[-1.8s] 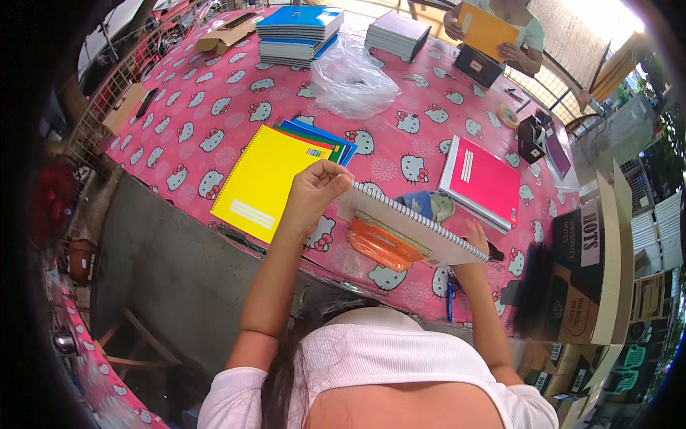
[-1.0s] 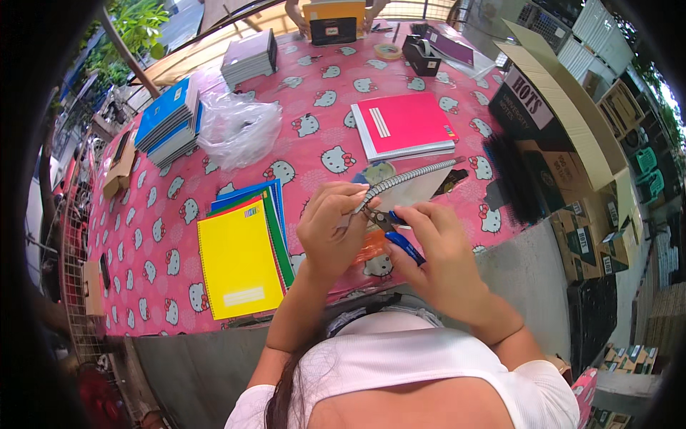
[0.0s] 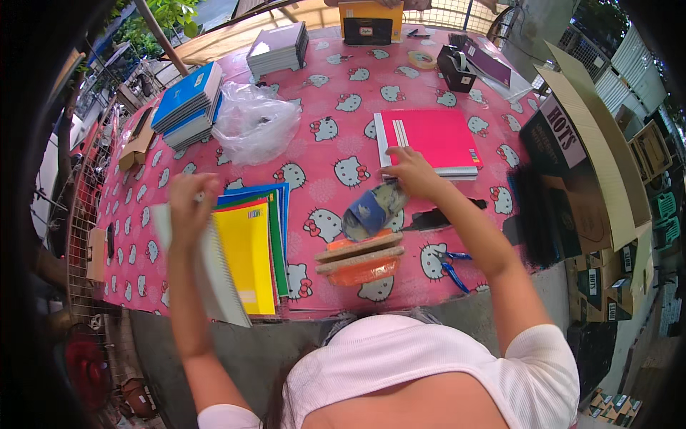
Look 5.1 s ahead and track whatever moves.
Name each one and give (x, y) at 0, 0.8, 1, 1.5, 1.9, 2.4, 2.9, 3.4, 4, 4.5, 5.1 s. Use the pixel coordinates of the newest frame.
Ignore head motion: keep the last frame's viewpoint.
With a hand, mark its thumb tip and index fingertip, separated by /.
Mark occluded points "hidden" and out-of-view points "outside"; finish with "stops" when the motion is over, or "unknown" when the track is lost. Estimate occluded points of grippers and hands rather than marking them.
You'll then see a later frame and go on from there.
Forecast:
white spiral notebook: (204, 266) (230, 265) stops
pink notebook: (430, 139) (426, 140) (434, 127) (395, 182) (365, 232) (351, 240) (342, 249) (334, 250) (337, 251) stops
black spiral binding coil: hidden hidden hidden hidden hidden hidden (513, 196) (466, 266) (467, 267) (463, 262) (482, 266)
left hand: (208, 193)/(205, 179) (372, 257)/(363, 227) (345, 195)/(346, 184) (324, 233)/(318, 197) (303, 255)/(278, 226) (310, 261)/(272, 236) (391, 259)/(391, 243) (410, 262)/(404, 252) (414, 263)/(406, 257) (415, 264)/(407, 258) (401, 267)/(396, 255)
right hand: (399, 176)/(385, 166) (390, 174)/(382, 167) (411, 141)/(408, 128) (461, 224)/(484, 184) (408, 248)/(412, 232) (398, 255)/(406, 231) (507, 198)/(515, 197) (447, 266)/(448, 248) (440, 267)/(434, 249) (443, 264)/(437, 252) (434, 265)/(437, 254)

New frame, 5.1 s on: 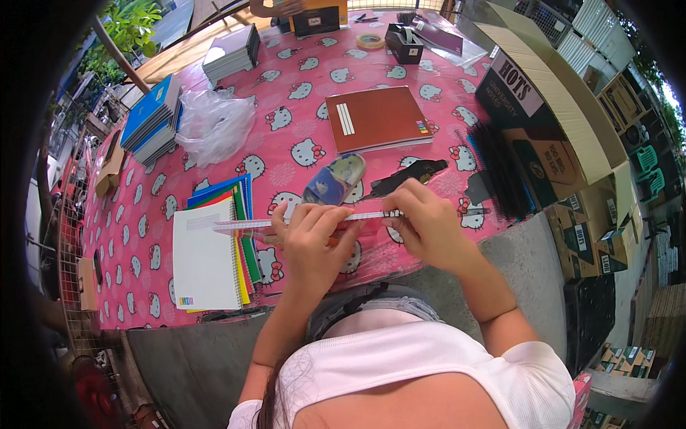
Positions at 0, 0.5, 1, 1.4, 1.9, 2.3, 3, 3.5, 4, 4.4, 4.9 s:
pink notebook: (300, 225) (289, 230) (280, 230) (280, 225) (283, 222) (288, 227) (295, 236) (292, 237) (290, 233) (292, 228) (297, 224)
blue-handled pliers: (423, 232) (423, 232) (423, 232) (423, 232) (423, 232) (423, 232) (423, 232) (423, 232) (423, 232) (423, 232) (437, 239)
blue camouflage slipper: (334, 181) (334, 181) (349, 167) (422, 193) (366, 182) (392, 170) (380, 156) (317, 176) (268, 191) (311, 179) (338, 173)
black spiral binding coil: (439, 212) (418, 225) (431, 232) (427, 220) (419, 205) (400, 205) (390, 204) (369, 205) (342, 203) (331, 195) (332, 195)
left hand: (356, 226)/(348, 214) (354, 233)/(348, 222) (361, 235)/(342, 227) (356, 223)/(339, 217) (347, 221)/(327, 207) (320, 220)/(299, 209) (311, 225)/(289, 212) (286, 218)/(262, 203) (277, 220)/(250, 198) (250, 218)/(237, 199) (253, 204)/(244, 193)
right hand: (389, 219)/(388, 206) (379, 216)/(382, 203) (367, 189)/(363, 169) (409, 198)/(405, 181) (386, 201)/(375, 172) (359, 196)/(353, 170) (363, 177)/(350, 155) (338, 197)/(315, 172) (313, 191)/(297, 167) (353, 178)/(339, 150) (438, 247)/(446, 226)

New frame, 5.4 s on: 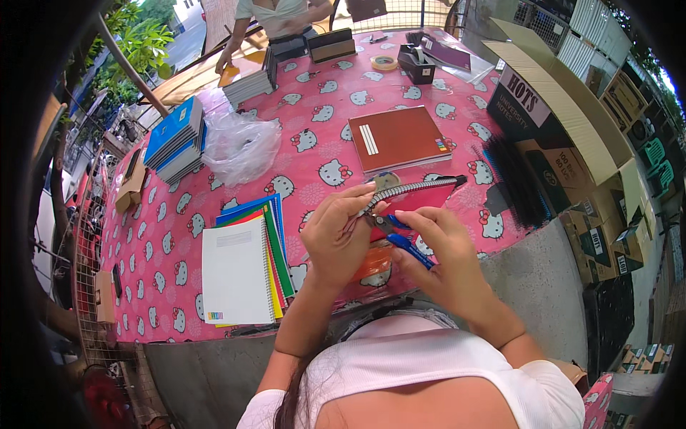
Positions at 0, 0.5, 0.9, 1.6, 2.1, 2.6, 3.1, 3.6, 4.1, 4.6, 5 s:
pink notebook: (409, 201) (329, 205) (232, 277) (235, 266) stops
brown notebook: (399, 138) (399, 138) (399, 138) (398, 135) (363, 170) (351, 227) (342, 237) (342, 227) (340, 226) stops
blue-handled pliers: (399, 235) (430, 227) (439, 227) (453, 229) stops
black spiral binding coil: (409, 186) (322, 170) (267, 272) (265, 265) stops
black spiral binding coil: hidden hidden hidden hidden hidden hidden (486, 154) (447, 221) stops
left hand: (376, 207)/(370, 199) (244, 229)/(236, 234) (194, 309)/(195, 315) (324, 219)/(316, 209) (353, 172)/(347, 156) (285, 235)/(267, 206) (391, 240)/(390, 223) (397, 229)/(389, 220) (399, 227)/(390, 219) (399, 227)/(390, 220) (392, 232)/(387, 223)
right hand: (399, 253)/(405, 214) (432, 237)/(431, 219) (416, 195)/(415, 182) (375, 168)/(368, 163) (420, 212)/(423, 161) (395, 243)/(395, 229) (480, 156)/(486, 152) (432, 230)/(426, 210) (433, 226)/(425, 211) (427, 221)/(419, 214) (425, 228)/(419, 210)

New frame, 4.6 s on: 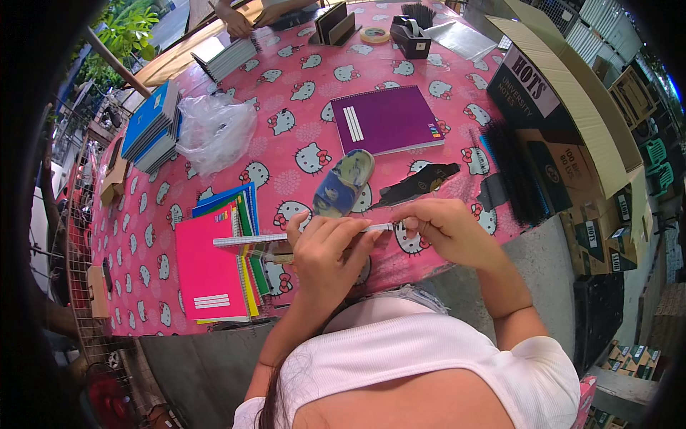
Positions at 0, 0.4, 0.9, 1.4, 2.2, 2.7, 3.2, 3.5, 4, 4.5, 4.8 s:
brown notebook: (300, 238) (299, 241) (297, 246) (298, 243) (291, 248) (295, 253) (294, 254) (293, 257) (298, 254) (301, 252) (303, 252)
blue camouflage slipper: (344, 184) (344, 184) (344, 184) (342, 181) (415, 170) (416, 207) (393, 204) (427, 180) (370, 200) stops
black spiral binding coil: (423, 224) (427, 227) (428, 232) (433, 237) (419, 222) (428, 237) (422, 231) (420, 228) (428, 210) (428, 209) (440, 199)
left hand: (373, 235)/(364, 227) (366, 240)/(360, 230) (368, 246)/(360, 230) (370, 244)/(352, 230) (363, 248)/(350, 241) (365, 255)/(349, 246) (365, 256)/(347, 246) (362, 252)/(344, 245) (359, 245)/(342, 238) stops
right hand: (407, 228)/(398, 219) (404, 238)/(398, 217) (398, 242)/(392, 228) (365, 186)/(348, 164) (424, 189)/(403, 167) (413, 227)/(398, 209) (389, 215)/(374, 192) (397, 213)/(373, 186) (447, 221)/(429, 201) (425, 202)/(418, 199) (448, 183)/(439, 175)

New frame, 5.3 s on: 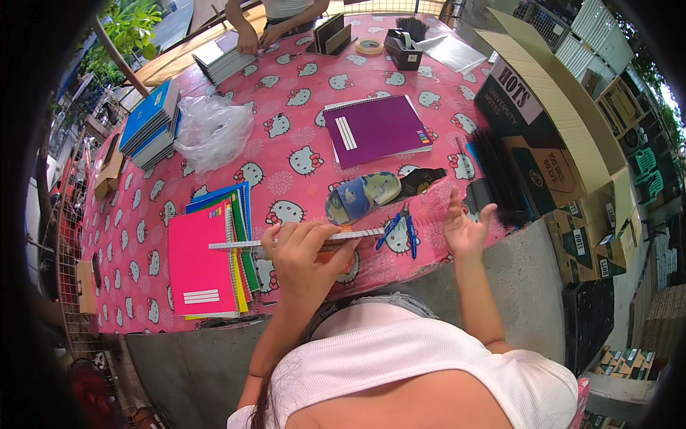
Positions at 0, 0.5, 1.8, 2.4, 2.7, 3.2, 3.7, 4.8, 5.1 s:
brown notebook: (297, 242) (298, 243) (308, 245) (307, 243) (306, 240) (297, 237) (295, 232) (342, 210) (185, 238)
blue-handled pliers: (402, 228) (402, 228) (402, 228) (402, 228) (402, 228) (402, 228) (400, 235) (332, 267) (416, 223)
blue camouflage slipper: (363, 196) (362, 193) (362, 186) (319, 163) (304, 181) (259, 196) (345, 191) stops
black spiral binding coil: (431, 204) (435, 219) (377, 228) (339, 230) (330, 226) (306, 227) (295, 216) (335, 194) (231, 232)
left hand: (353, 242)/(338, 232) (353, 245)/(335, 235) (302, 241)/(277, 232) (274, 239)/(247, 228) (264, 236)/(239, 224) (239, 232)/(223, 214) (232, 222)/(225, 214) (294, 217)/(285, 220) (147, 298)/(152, 298)
right hand: (456, 197)/(450, 191) (381, 203)/(370, 177) (348, 202)/(337, 176) (317, 201)/(296, 175) (310, 202)/(286, 181) (292, 204)/(276, 185) (399, 240)/(411, 207) (351, 250)/(328, 244) (410, 229)/(416, 211)

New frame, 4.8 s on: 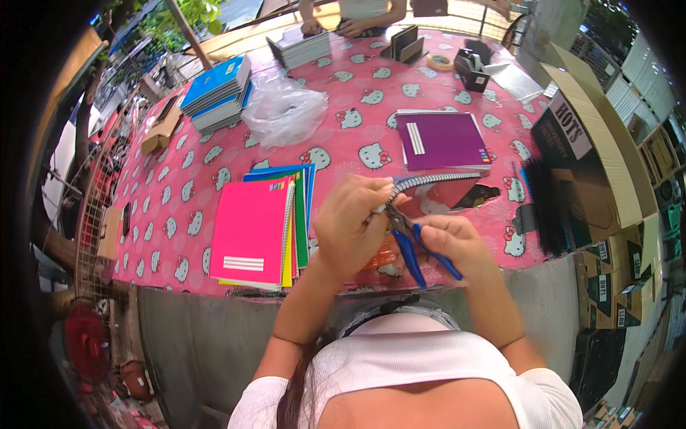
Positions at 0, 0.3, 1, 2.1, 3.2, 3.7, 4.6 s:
brown notebook: (429, 195) (237, 205) (186, 226) (243, 227) stops
purple notebook: (442, 140) (442, 140) (442, 140) (441, 135) (412, 172) (368, 207) (380, 206)
blue-handled pliers: (414, 242) (468, 231) (466, 239) stops
black spiral binding coil: (429, 178) (285, 209) (195, 219) (279, 226) stops
orange-wrapped slotted notebook stand: (383, 253) (383, 253) (383, 253) (377, 232) stops
left hand: (380, 195)/(376, 194) (185, 253)/(189, 255) (162, 144)/(160, 151) (398, 235)/(405, 209) (353, 173)/(345, 142) (323, 223)/(277, 208) (420, 214)/(428, 199)
right hand: (429, 233)/(405, 226) (461, 236)/(469, 220) (417, 173)/(403, 165) (410, 164)/(401, 163) (457, 199)/(464, 174) (414, 238)/(424, 205) (463, 221)/(462, 200)

